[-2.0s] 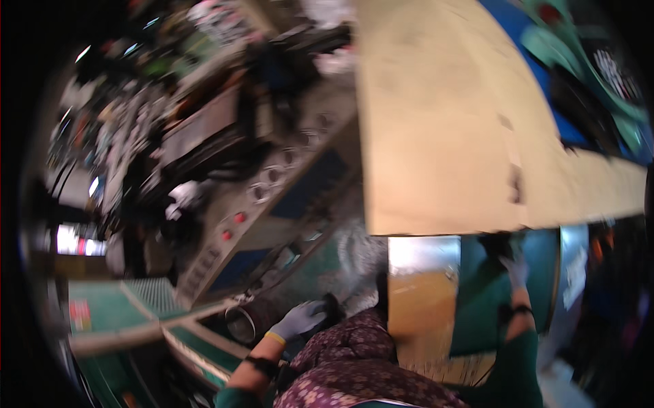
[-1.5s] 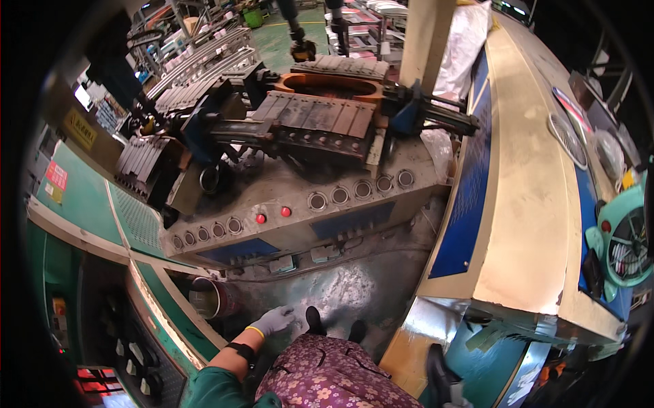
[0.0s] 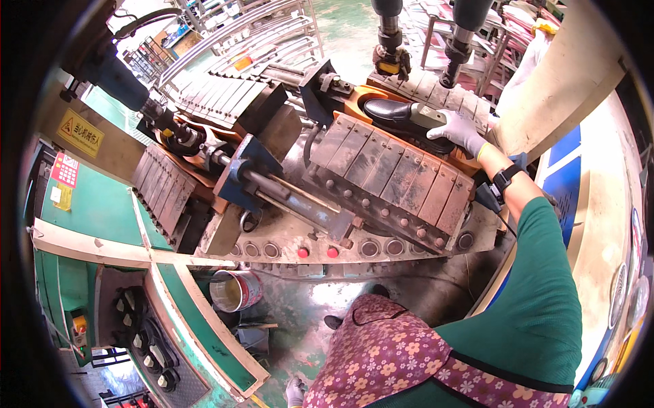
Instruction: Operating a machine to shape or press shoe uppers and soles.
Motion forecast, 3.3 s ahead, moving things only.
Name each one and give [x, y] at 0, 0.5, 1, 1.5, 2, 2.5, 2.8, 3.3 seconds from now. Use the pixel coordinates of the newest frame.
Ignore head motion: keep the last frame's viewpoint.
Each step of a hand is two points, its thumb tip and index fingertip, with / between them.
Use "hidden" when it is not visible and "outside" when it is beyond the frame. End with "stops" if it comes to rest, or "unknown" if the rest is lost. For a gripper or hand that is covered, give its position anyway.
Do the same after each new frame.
black shoe on a pale green last: [405, 117] [399, 115] [397, 135] [397, 135] [397, 135] [397, 135] hidden hidden
black shoe on a pale green last: [185, 139] [185, 139] [185, 139] [185, 139] [185, 139] [185, 139] [185, 139] [219, 147]
left hand: [297, 376]/[300, 374] [299, 363]/[299, 359] [226, 349]/[215, 345] [221, 359]/[203, 357] [222, 361]/[204, 358] [210, 340]/[189, 338] [194, 318]/[174, 317] [195, 319]/[176, 317]
right hand: [430, 136]/[435, 114] [422, 135]/[426, 113] [420, 230]/[416, 246] [408, 369]/[412, 366] [389, 349]/[394, 346] [325, 327]/[328, 323] [203, 247]/[201, 235] [233, 164]/[241, 145]

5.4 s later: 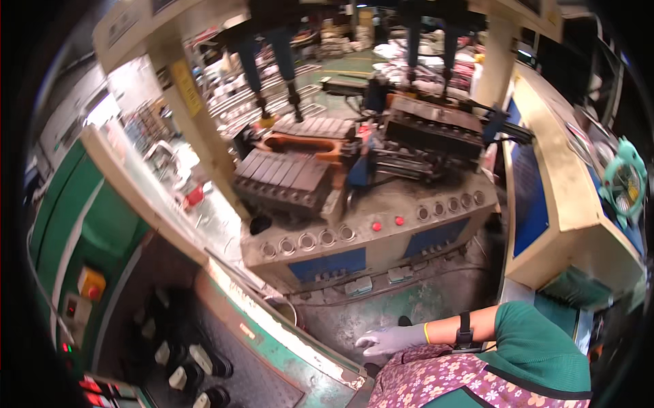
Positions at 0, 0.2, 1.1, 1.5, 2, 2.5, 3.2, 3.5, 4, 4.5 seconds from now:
black shoe on a pale green last: hidden hidden hidden hidden hidden [535, 333] [423, 245] [369, 199] [342, 130] [309, 130]
left hand: outside outside [398, 326]/[392, 313] [389, 325]/[378, 317] [434, 315]/[426, 306] [485, 295]/[476, 300] [405, 238]/[425, 230] [352, 211]/[360, 192] [326, 229]/[323, 229] [357, 322]/[355, 325]
right hand: [367, 351]/[360, 342] [412, 337]/[407, 328] [556, 329]/[557, 333] [552, 288]/[551, 290] [554, 312]/[553, 313] [546, 326]/[530, 322] [461, 253]/[448, 212] [404, 245]/[392, 214] [355, 134]/[353, 127] [318, 131]/[317, 128]

